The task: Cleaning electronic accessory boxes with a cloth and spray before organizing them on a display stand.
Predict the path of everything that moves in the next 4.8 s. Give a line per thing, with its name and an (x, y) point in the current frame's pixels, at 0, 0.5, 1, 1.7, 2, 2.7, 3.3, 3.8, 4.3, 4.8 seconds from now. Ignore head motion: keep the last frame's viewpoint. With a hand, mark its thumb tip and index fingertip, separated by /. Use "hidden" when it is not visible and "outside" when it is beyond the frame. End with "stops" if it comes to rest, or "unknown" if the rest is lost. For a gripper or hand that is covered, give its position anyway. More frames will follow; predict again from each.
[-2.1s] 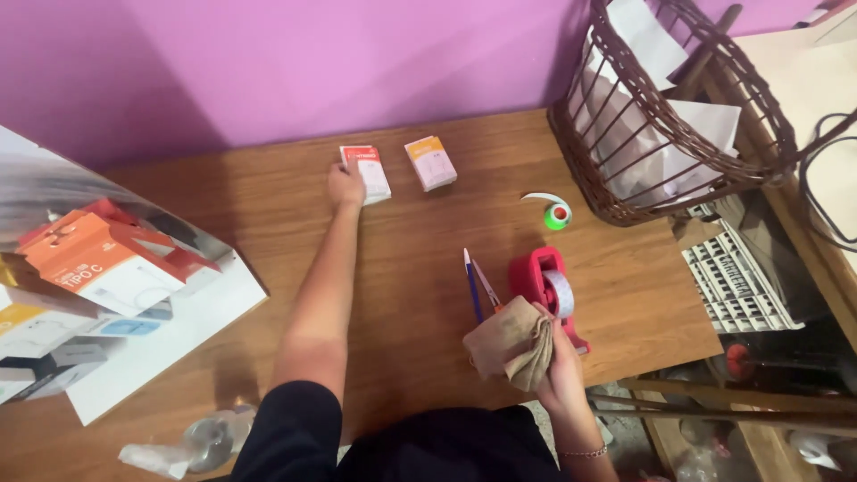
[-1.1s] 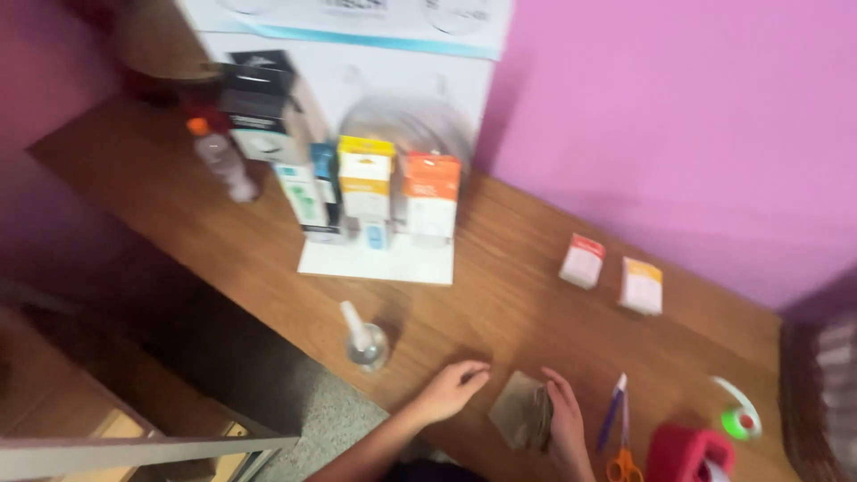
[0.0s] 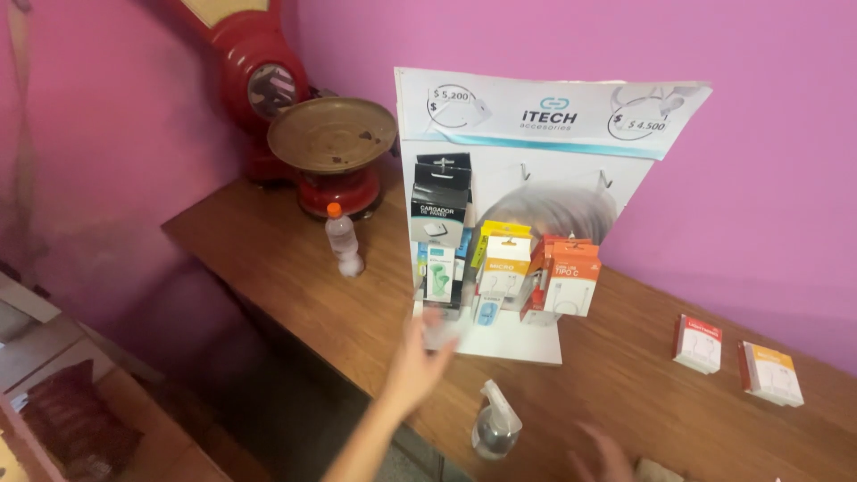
black and white charger box: (437, 218) (439, 217) (438, 220) (448, 221) (445, 216) (442, 217) (441, 217) (441, 226) (441, 209) (449, 204)
black and white charger box: (445, 177) (445, 177) (445, 177) (448, 178) (447, 173) (445, 171) (447, 167) (448, 171) (450, 160) (448, 193)
left hand: (455, 341)/(441, 317) (458, 226)/(405, 183) (449, 218)/(431, 187) (431, 202)/(424, 185) (441, 200)/(417, 184) (453, 206)/(418, 180) (445, 206)/(424, 176) (438, 229)/(425, 179) (436, 205)/(432, 164) (439, 191)/(441, 171)
right hand: (575, 456)/(583, 425) (518, 470)/(536, 414) (539, 461)/(551, 416) (465, 216)/(479, 188) (446, 214)/(470, 180) (460, 232)/(474, 188) (457, 240)/(475, 196) (452, 256)/(476, 204) (456, 209)/(461, 172) (470, 198)/(461, 174)

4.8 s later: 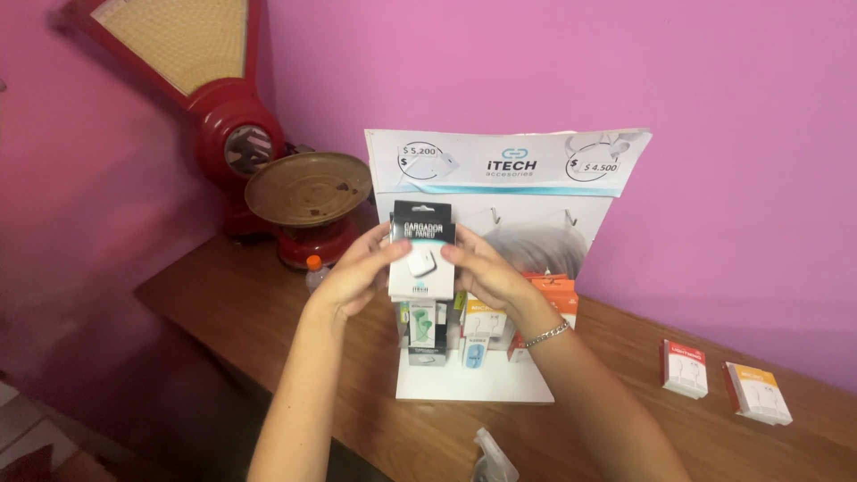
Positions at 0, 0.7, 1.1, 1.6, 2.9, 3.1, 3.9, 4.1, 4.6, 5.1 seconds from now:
black and white charger box: (422, 254) (415, 247) (505, 320) outside outside stops
black and white charger box: (421, 243) (421, 289) (475, 270) (601, 438) outside stops
clear spray bottle: (491, 461) (491, 461) (491, 461) (491, 461) (495, 472) outside outside outside outside outside
left hand: (410, 244)/(411, 222) (403, 227)/(404, 224) (504, 329)/(453, 252) outside/(576, 452) outside outside outside outside outside outside
right hand: (441, 248)/(432, 224) (454, 208)/(419, 217) (513, 362)/(517, 298) outside/(636, 474) outside/(486, 440) outside/(500, 470) outside outside outside/(775, 470) outside

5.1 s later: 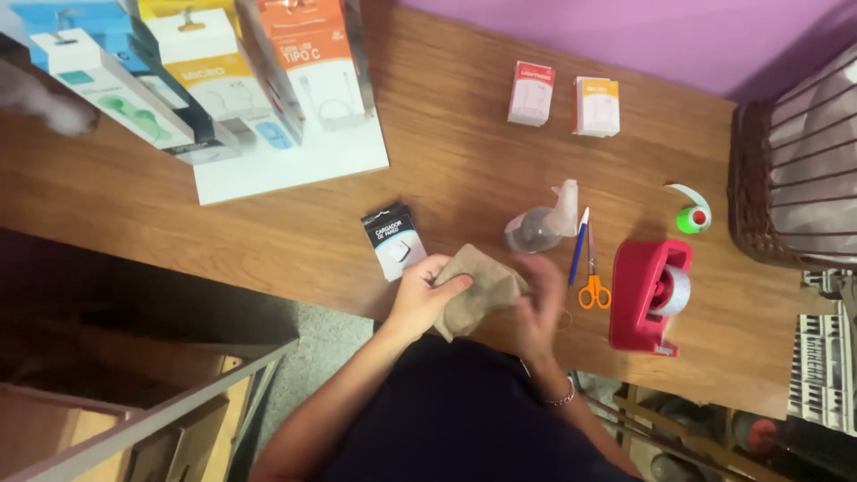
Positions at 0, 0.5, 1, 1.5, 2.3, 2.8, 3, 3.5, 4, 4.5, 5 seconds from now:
black and white charger box: (396, 244) (396, 241) (369, 237) (432, 259) (453, 274) (483, 276) (478, 285) (477, 282) (471, 277) (468, 276) (481, 286)
beige cloth: (475, 289) (488, 279) (513, 272) (471, 284) (500, 287) (500, 361) (516, 331) (519, 326) (565, 332) (503, 341) (568, 305)
left hand: (471, 279)/(465, 265) (429, 254)/(353, 228) (393, 248)/(354, 229) (470, 298)/(430, 213) (466, 318)/(475, 234) (497, 323)/(503, 236) (504, 326)/(507, 242) (505, 327)/(505, 239) (505, 340)/(516, 249) (489, 372)/(497, 231) (500, 328)/(506, 269)
right hand: (521, 297)/(540, 251) (504, 257)/(509, 253) (537, 241)/(505, 238) (452, 302)/(476, 257) (490, 278)/(485, 258) (545, 273)/(520, 253) (518, 318)/(498, 298) (512, 320)/(497, 295) (562, 322)/(555, 301) (477, 350)/(489, 328) (547, 310)/(559, 270)

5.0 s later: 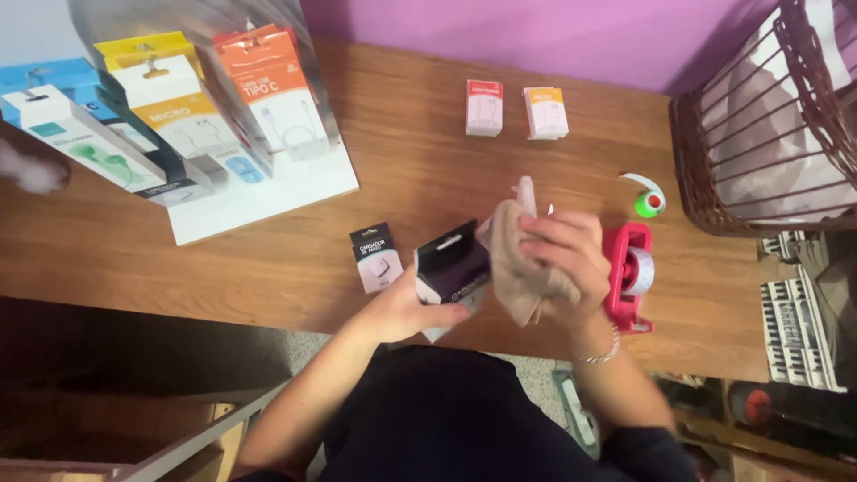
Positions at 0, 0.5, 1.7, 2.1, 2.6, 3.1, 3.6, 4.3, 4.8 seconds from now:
black and white charger box: (451, 274) (449, 306) (455, 268) (422, 241) (424, 244) (440, 247) (393, 213) (439, 252) (450, 257)
beige cloth: (522, 268) (496, 275) (520, 211) (483, 266) (490, 266) (492, 243) (450, 285) (493, 220) (497, 260)
left hand: (474, 311)/(474, 257) (464, 316)/(478, 276) (458, 311)/(458, 223) (404, 221)/(411, 209) (421, 243)/(401, 198) (466, 280)/(413, 175) (394, 208)/(379, 187) (467, 281)/(379, 187) (450, 300)/(454, 220)
right hand: (511, 283)/(518, 247) (492, 271)/(477, 271) (529, 213)/(512, 200) (471, 298)/(483, 242) (474, 277)/(487, 240) (467, 238)/(496, 215) (444, 306)/(438, 280) (484, 218)/(498, 187) (469, 263)/(481, 243)

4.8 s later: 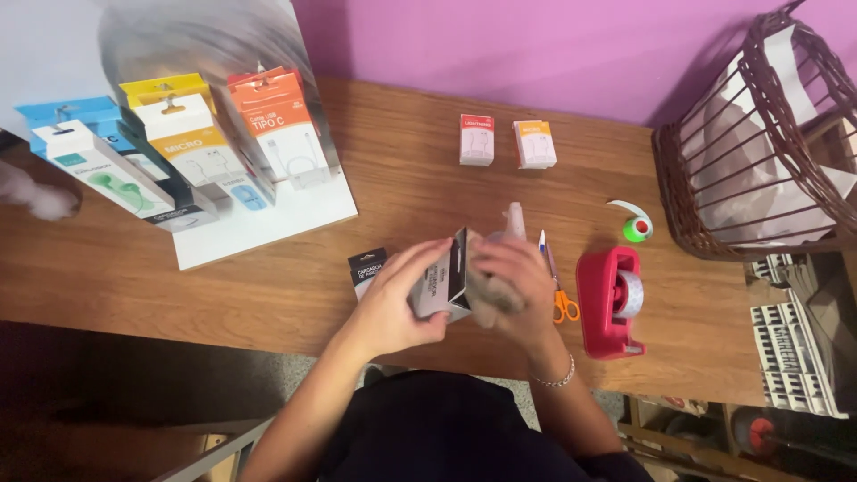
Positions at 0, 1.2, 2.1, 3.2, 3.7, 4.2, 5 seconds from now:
black and white charger box: (445, 278) (419, 149) (428, 139) stops
black and white charger box: (368, 270) (368, 270) (391, 269) (407, 268) (435, 270) (439, 277) (445, 272)
beige cloth: (490, 284) (561, 342) (554, 333) (497, 296) (461, 297) (471, 291) (476, 288)
left hand: (446, 322)/(449, 245) (427, 144)/(420, 146) (395, 252)/(360, 215) (422, 283)/(391, 267) (448, 307)/(440, 236) (442, 294)/(440, 238) (450, 289)/(444, 230)
right hand: (464, 287)/(475, 267) (538, 337)/(549, 326) (534, 327)/(547, 312) (475, 296)/(490, 272) (447, 306)/(445, 285) (462, 301)/(454, 277) (464, 302)/(473, 270)

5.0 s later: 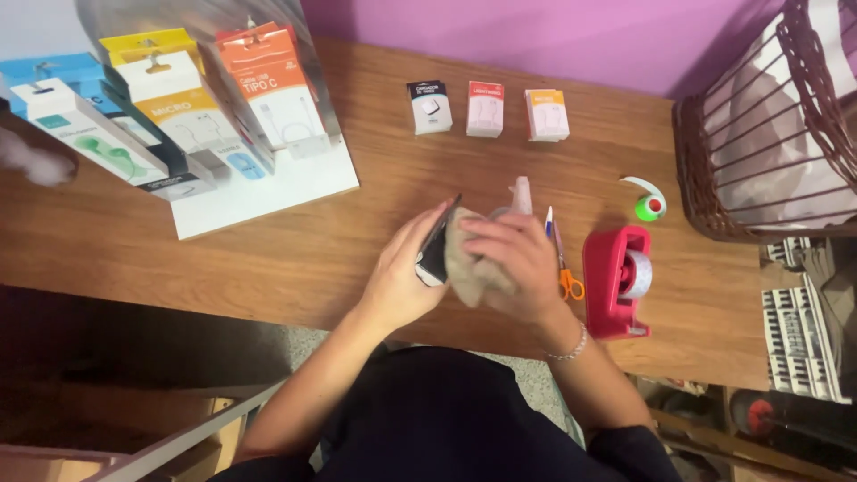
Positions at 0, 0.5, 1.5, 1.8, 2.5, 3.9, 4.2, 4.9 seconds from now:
black and white charger box: (437, 248) (445, 234) (469, 274) (453, 286) (440, 278) (410, 290) (406, 313) (406, 293)
beige cloth: (473, 264) (453, 295) (522, 236) (493, 263) (568, 231) (440, 251) (440, 267) (439, 268)
left hand: (446, 263)/(441, 202) (452, 270)/(439, 208) (459, 283)/(455, 222) (464, 289)/(458, 236) (430, 258)/(438, 218) (402, 243)/(421, 229) (419, 264)/(432, 238) (399, 247)/(426, 208)
right hand: (460, 278)/(470, 244) (449, 297)/(439, 278) (521, 204)/(503, 193) (486, 264)/(482, 239) (557, 229)/(569, 201) (421, 250)/(429, 224) (417, 264)/(426, 238) (411, 279)/(426, 255)

